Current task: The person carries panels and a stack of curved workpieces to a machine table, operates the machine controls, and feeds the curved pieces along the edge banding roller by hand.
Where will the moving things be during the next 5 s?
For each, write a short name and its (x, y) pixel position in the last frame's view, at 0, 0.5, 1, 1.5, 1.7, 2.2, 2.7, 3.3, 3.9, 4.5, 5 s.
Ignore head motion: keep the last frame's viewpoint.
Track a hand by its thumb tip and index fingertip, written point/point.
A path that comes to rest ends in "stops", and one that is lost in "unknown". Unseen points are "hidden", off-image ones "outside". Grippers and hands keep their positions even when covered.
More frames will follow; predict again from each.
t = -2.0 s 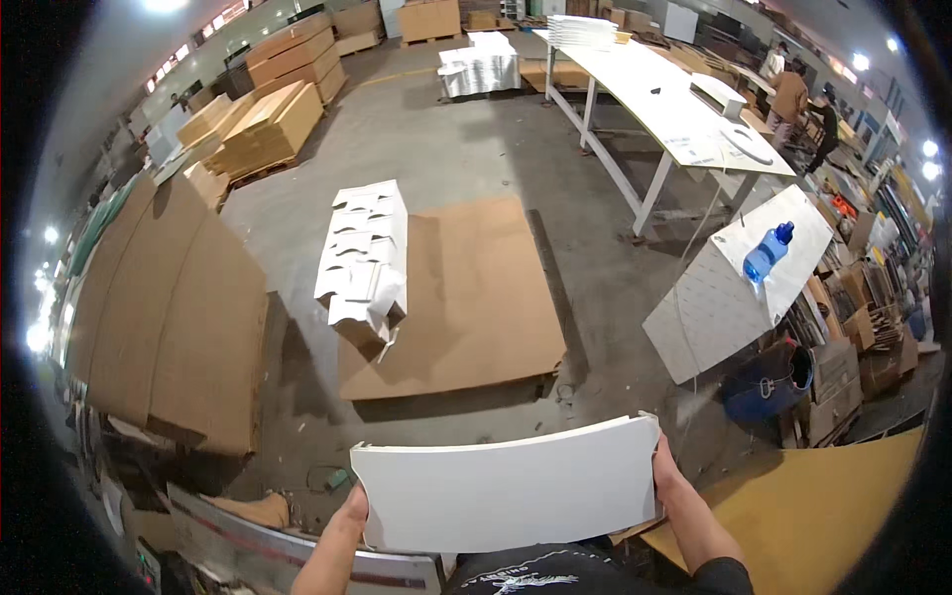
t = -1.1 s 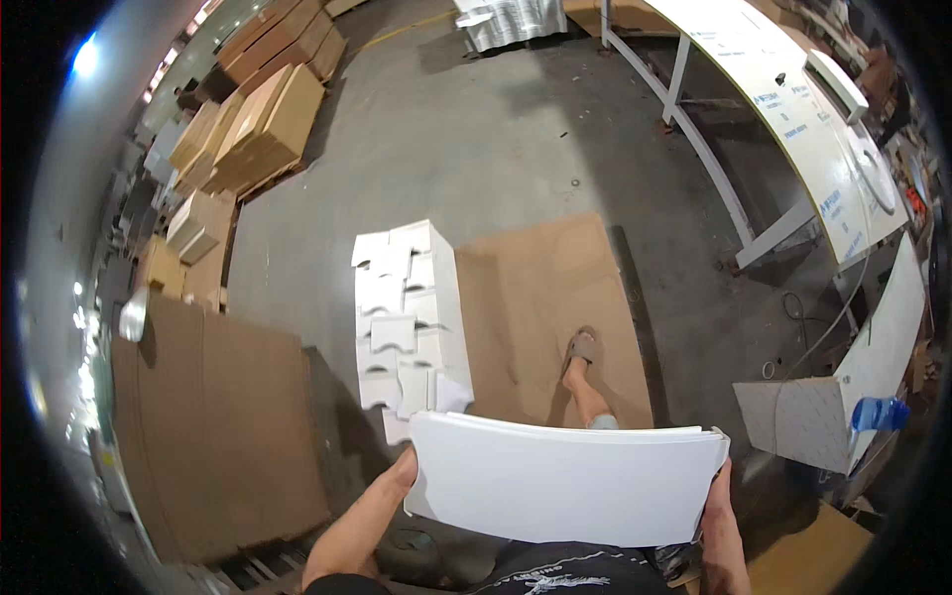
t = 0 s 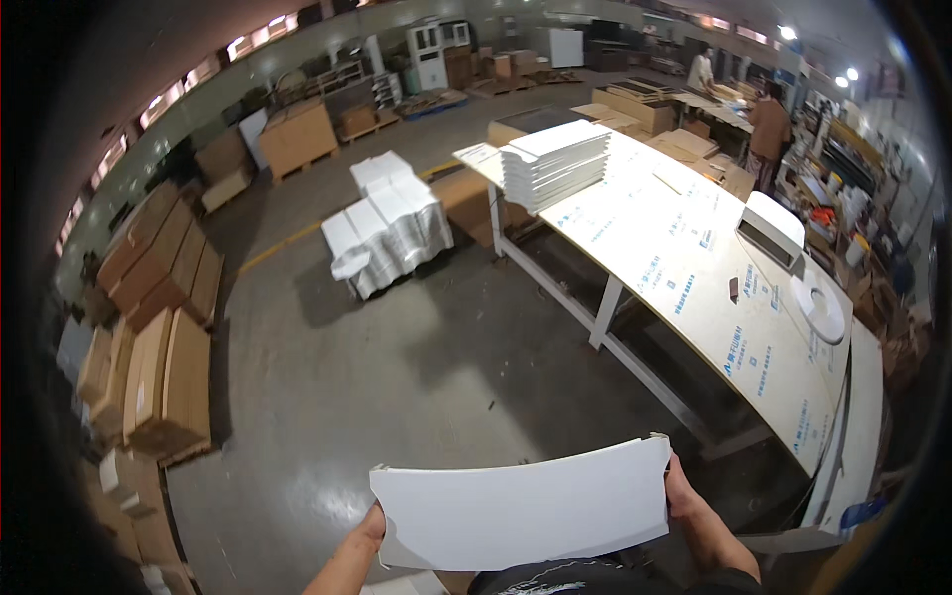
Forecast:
bunch of long white panels: (521, 509) (518, 322) (536, 226) (547, 140) (548, 137) (554, 133) (553, 130) (559, 153) (548, 125) stops
left hand: (397, 478)/(419, 481) (437, 302)/(453, 317) (461, 204)/(473, 220) (485, 157)/(495, 174) (484, 150)/(493, 168) (490, 138)/(494, 153) (506, 134)/(512, 146) (507, 142)/(517, 150) (490, 126)/(495, 129) (482, 128)/(495, 133) (462, 171)/(471, 174)
right hand: (668, 442)/(630, 456) (615, 285)/(590, 301) (611, 179)/(603, 194) (581, 101)/(586, 115) (581, 106)/(585, 123) (594, 143)/(597, 158) (588, 132)/(599, 149) (597, 143)/(603, 150) (602, 160)/(609, 166) (618, 196)/(622, 202) (626, 206)/(631, 213)

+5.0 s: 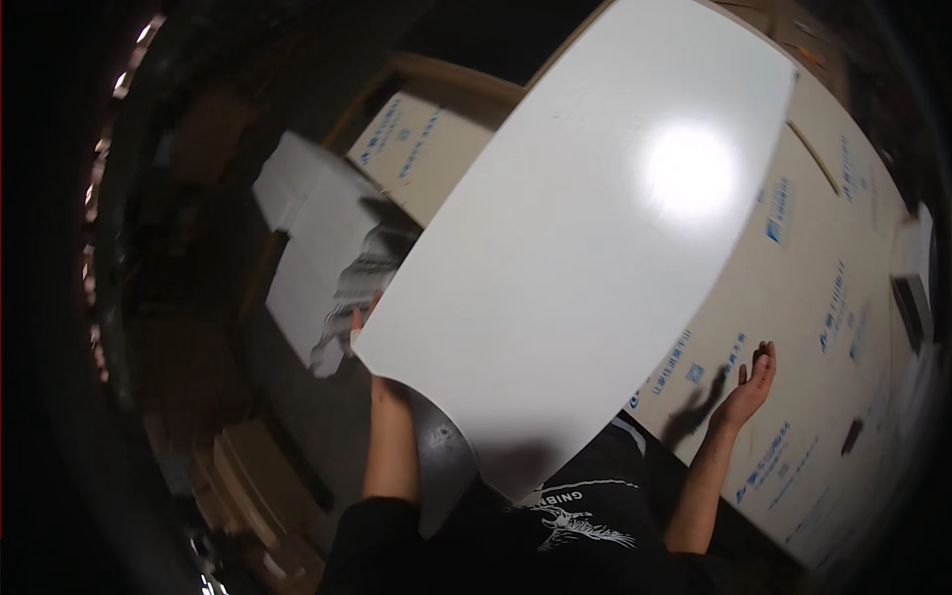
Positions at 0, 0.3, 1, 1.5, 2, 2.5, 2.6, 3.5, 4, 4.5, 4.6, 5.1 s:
left hand: (368, 311)/(391, 299) (529, 392)/(536, 388) (650, 562)/(659, 550) unknown
right hand: (766, 358)/(769, 343) (721, 457)/(729, 444) (661, 586)/(669, 575) (653, 572)/(652, 568) (597, 570)/(595, 562) outside outside outside outside outside outside outside

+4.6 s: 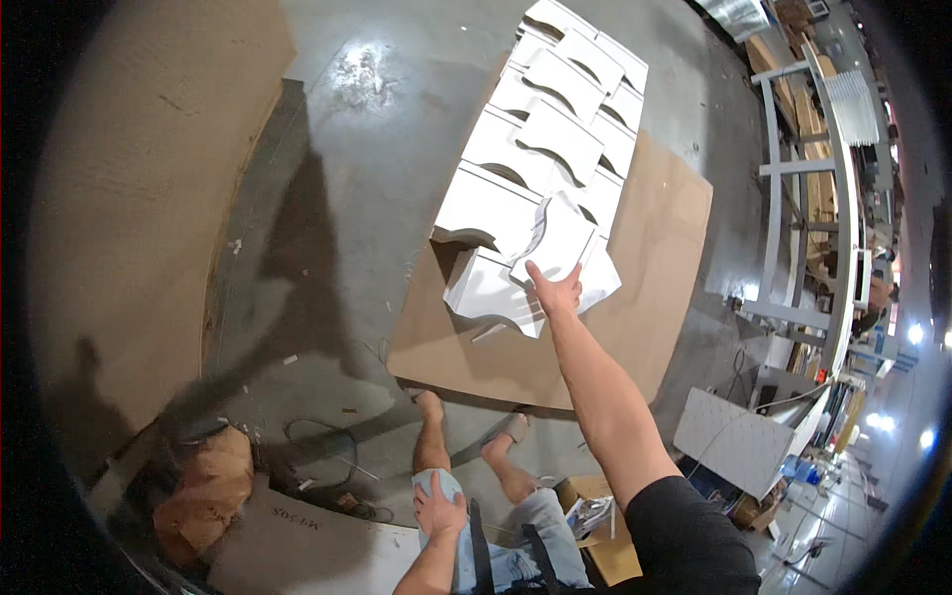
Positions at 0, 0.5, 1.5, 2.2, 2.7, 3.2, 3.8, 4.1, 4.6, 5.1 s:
printed paper sheets: (598, 277) (598, 277) (470, 250) (470, 437) (560, 507) (710, 527) (776, 472) (801, 454) (820, 445) (807, 462)
blue water bottle: (805, 472) (805, 472) (805, 472) (805, 472) (805, 472) (805, 472) (805, 472) (805, 472) (808, 474) (810, 491)
small white curved workpiece: (556, 242) (549, 252) (574, 305) (546, 276) stops
left hand: (461, 496)/(432, 473) (446, 388)/(435, 379) (395, 299)/(392, 299) (421, 466)/(422, 461) (481, 479)/(470, 453) (678, 508)/(667, 497) (743, 453)/(739, 440) (771, 437)/(767, 427) (795, 432)/(790, 423) (782, 449)/(778, 438)
right hand: (527, 269)/(579, 265) (545, 287)/(576, 281) (562, 339)/(559, 330) (481, 424)/(503, 417) (535, 464)/(533, 453) (677, 516)/(668, 507) (736, 516)/(733, 512) (778, 492)/(776, 491) (808, 481)/(809, 481) (809, 499)/(810, 500)

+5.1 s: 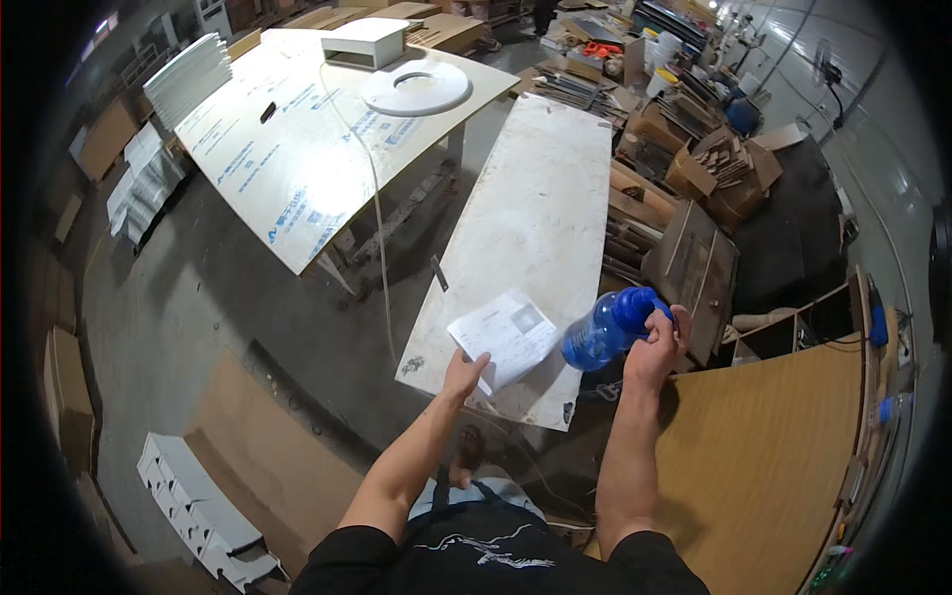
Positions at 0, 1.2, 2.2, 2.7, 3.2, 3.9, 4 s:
printed paper sheets: (503, 339) (403, 433) hidden hidden hidden hidden hidden
blue water bottle: (610, 329) hidden (509, 353) stops
left hand: (488, 354)/(475, 347) outside/(366, 594) outside (238, 574)/(233, 570) (254, 588)/(257, 584) (248, 590)/(244, 586) (247, 590)/(244, 586)
right hand: (655, 311)/(666, 303) (326, 531)/(329, 523) (262, 589)/(263, 577) (242, 567)/(243, 555) (245, 567)/(240, 558) (249, 567)/(244, 555) (249, 565)/(246, 553)

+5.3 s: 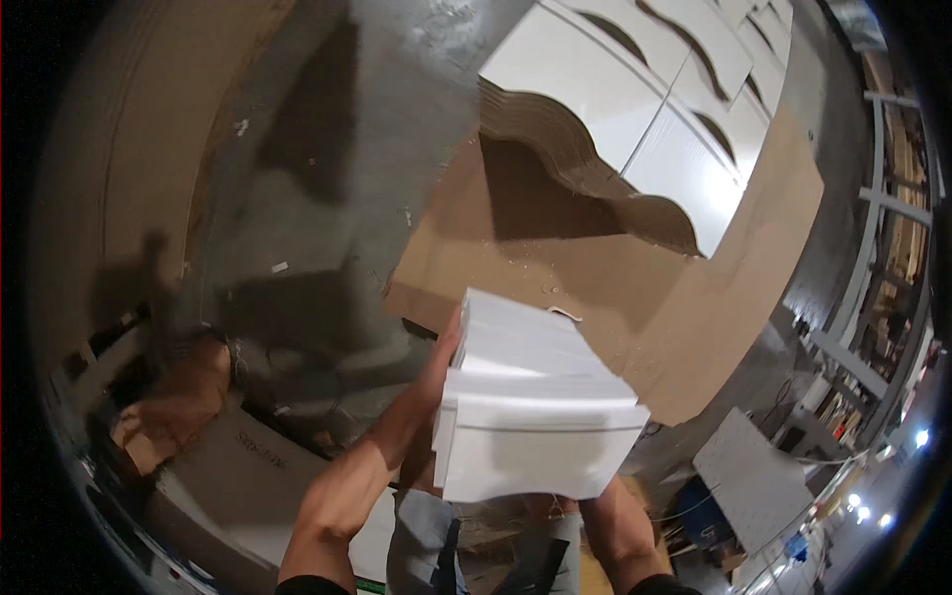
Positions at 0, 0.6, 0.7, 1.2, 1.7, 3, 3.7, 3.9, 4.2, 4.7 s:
small white curved workpiece: (535, 454) outside outside (164, 578) (133, 533) hidden hidden outside outside outside
stack of white curved workpieces: (535, 399) outside outside hidden (142, 554) hidden hidden hidden hidden hidden
stack of white curved workpieces: (524, 339) (404, 562) (343, 579) hidden hidden hidden hidden hidden hidden hidden
left hand: (454, 325)/(472, 309) (331, 593)/(375, 563) outside/(338, 582) unknown
right hand: (589, 372)/(562, 362) (569, 549)/(536, 517) (545, 586)/(509, 545) (158, 548)/(177, 524) (115, 479)/(134, 476) unknown

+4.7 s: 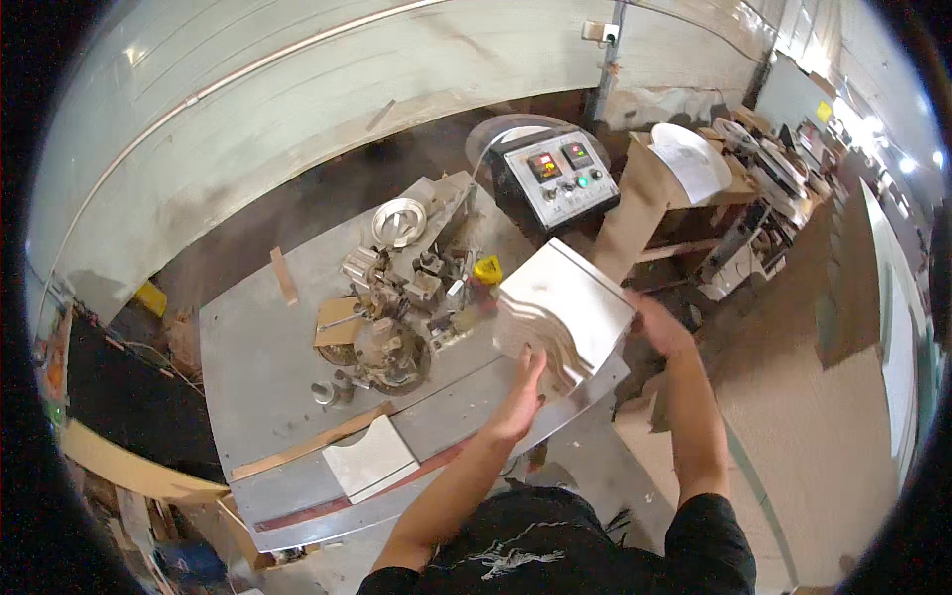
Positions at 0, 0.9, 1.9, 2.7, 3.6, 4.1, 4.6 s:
small white curved workpiece: (370, 458) (370, 458) (370, 458) (370, 458) (370, 458) (372, 459) (394, 448)
stack of white curved workpieces: (562, 309) (485, 376) (498, 375) (526, 354) stops
stack of white curved workpieces: (556, 372) (556, 372) (553, 342) (587, 314) stops
left hand: (536, 357)/(528, 350) (485, 422)/(458, 401) (467, 388)/(485, 386) (475, 408)/(485, 409) (489, 432)/(497, 432) (358, 476)/(339, 468) (395, 469)/(373, 442)
right hand: (632, 292)/(618, 293) (539, 393)/(539, 382) (573, 327)/(561, 332) (558, 214)/(560, 193) (530, 213)/(542, 186) (483, 418)/(475, 400) (425, 480)/(426, 435)

